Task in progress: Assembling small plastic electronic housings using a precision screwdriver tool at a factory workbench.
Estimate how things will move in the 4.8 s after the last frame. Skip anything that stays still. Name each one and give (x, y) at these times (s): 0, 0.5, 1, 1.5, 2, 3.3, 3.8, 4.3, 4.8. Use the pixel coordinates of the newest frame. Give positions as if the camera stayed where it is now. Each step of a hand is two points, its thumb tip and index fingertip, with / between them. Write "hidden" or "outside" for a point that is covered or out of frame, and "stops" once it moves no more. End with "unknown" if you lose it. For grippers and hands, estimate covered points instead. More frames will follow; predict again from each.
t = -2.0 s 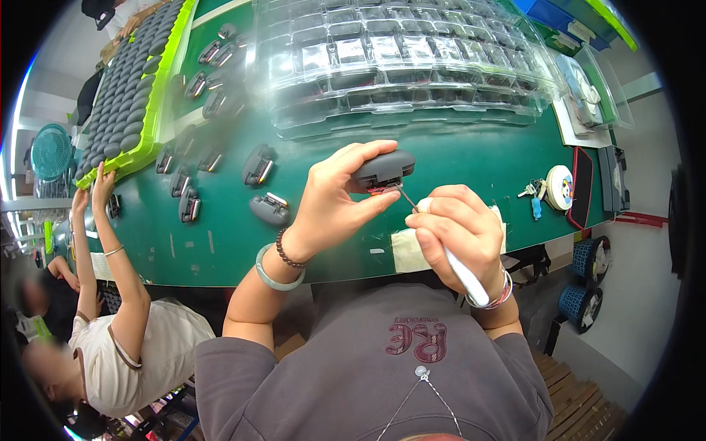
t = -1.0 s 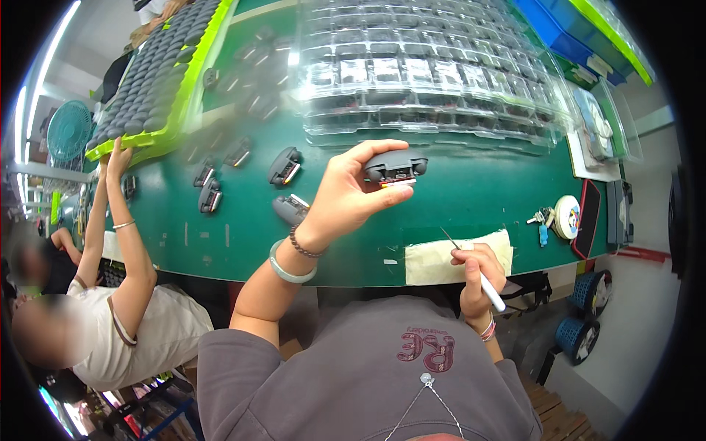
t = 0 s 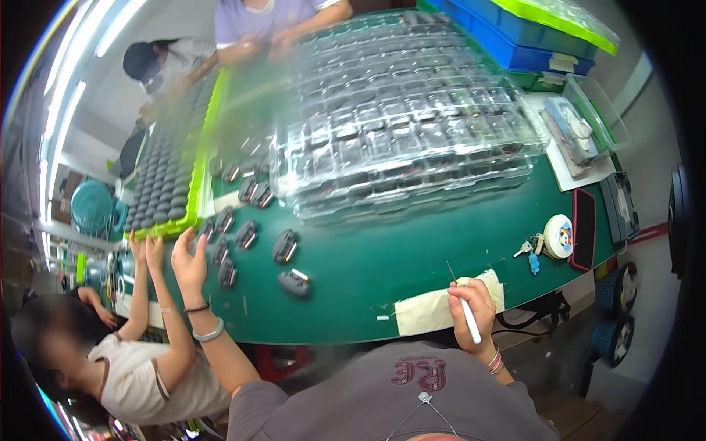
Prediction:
white-handled precision screwdriver: (467, 311) (472, 305) (471, 309) (475, 301) (475, 259) (466, 257) (464, 248) (453, 243) (466, 249)
dark grey plastic housing: hidden hidden hidden (371, 22) (379, 220) (389, 248) (392, 248) (391, 247) (385, 244)
left hand: (204, 238)/(191, 229) (390, 28)/(391, 18) (394, 21)/(407, 14) (372, 25)/(369, 26) (369, 228)/(375, 210) (399, 267)/(395, 231) (401, 268)/(398, 232) (398, 268)/(397, 231) (397, 261)/(391, 228)
right hand: (451, 298)/(452, 291) (455, 294)/(455, 289) (450, 299)/(455, 289) (460, 292)/(458, 287) (462, 252)/(444, 241) (445, 241)/(433, 262) (455, 226)/(439, 257) (454, 220)/(440, 250) (463, 227)/(442, 253)

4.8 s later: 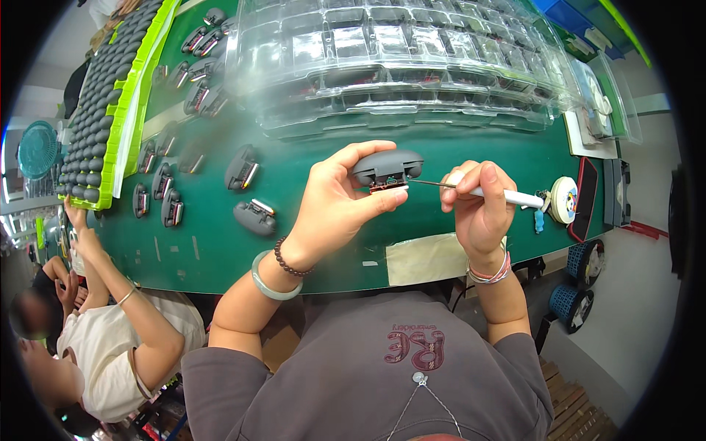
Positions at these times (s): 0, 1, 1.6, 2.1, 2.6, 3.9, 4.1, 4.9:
white-handled precision screwdriver: (494, 194) (480, 181) (492, 181) (492, 183) (492, 185) (517, 187) (487, 188) (490, 189)
dark grey plastic housing: (387, 169) (396, 177) (383, 164) (386, 170) (386, 168) (396, 157) (378, 164) (393, 177)
left hand: (405, 195)/(395, 148) (407, 206)/(403, 154) (399, 190)/(390, 145) (401, 195)/(392, 149) (404, 194)/(393, 149) (410, 183)/(405, 136) (400, 192)/(390, 141) (407, 206)/(403, 154)
right hand: (495, 166)/(461, 192) (474, 154)/(458, 189) (492, 152)/(471, 181) unknown

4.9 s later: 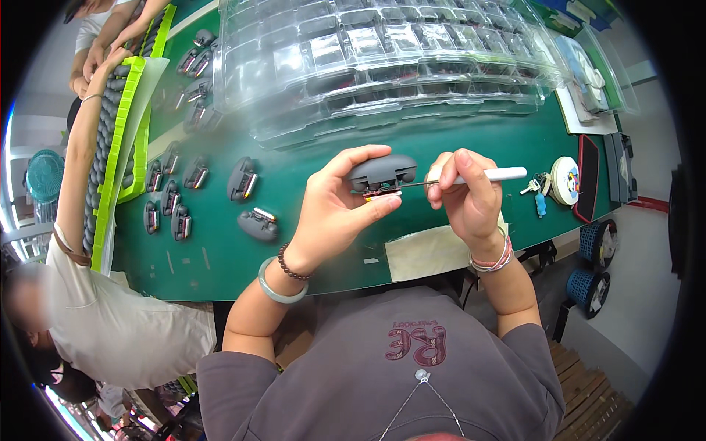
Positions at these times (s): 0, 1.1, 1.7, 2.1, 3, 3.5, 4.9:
white-handled precision screwdriver: (479, 176) (486, 178) (506, 180) (483, 249) (475, 243) (473, 249) (480, 195)
dark grey plastic housing: (382, 174) (376, 171) (359, 171) (144, 124) hidden hidden (172, 66)
left hand: (398, 201)/(390, 151) (393, 195)/(382, 150) (377, 195)/(365, 144) (166, 121)/(156, 116) outside outside (389, 204)/(380, 150)
right hand: (466, 150)/(445, 189) (486, 147)/(462, 187) (527, 169)/(481, 172) (470, 235)/(464, 229) (457, 231)/(455, 224) (453, 239)/(459, 226) (469, 163)/(439, 195)

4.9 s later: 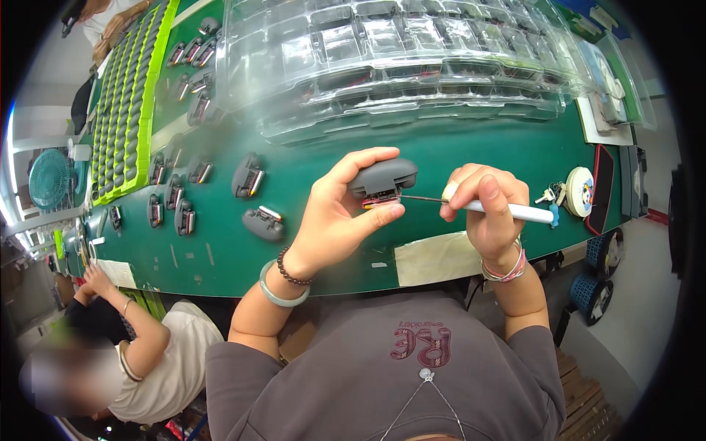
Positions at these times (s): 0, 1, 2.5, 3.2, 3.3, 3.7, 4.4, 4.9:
white-handled precision screwdriver: (499, 208) (487, 185) (490, 195) (461, 175) (466, 173) (515, 264) (464, 257) (468, 255)
dark grey plastic housing: (383, 180) (393, 186) (392, 194) (385, 186) (379, 180) (366, 167) (161, 100) (181, 54)
left hand: (402, 210)/(395, 151) (410, 220)/(406, 157) (405, 225)/(406, 166) (406, 223)/(401, 159) (403, 212)/(396, 156) (388, 192)/(380, 142) (178, 95)/(158, 90) (188, 55)/(173, 57)
right hand: (490, 175)/(455, 204) (483, 150)/(461, 192) (487, 163)/(459, 203) (457, 141)/(455, 182) (467, 139)/(455, 178) (508, 242)/(492, 236) (453, 242)/(453, 234) (457, 239)/(456, 231)

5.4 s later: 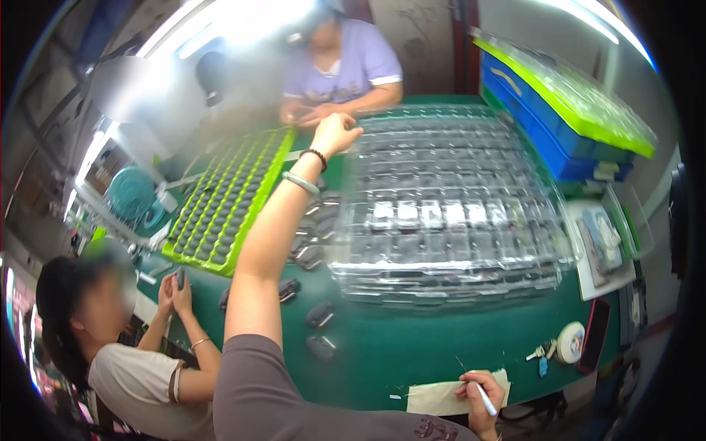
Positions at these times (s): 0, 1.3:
left hand: (359, 129)/(350, 121) (492, 107)/(497, 104)

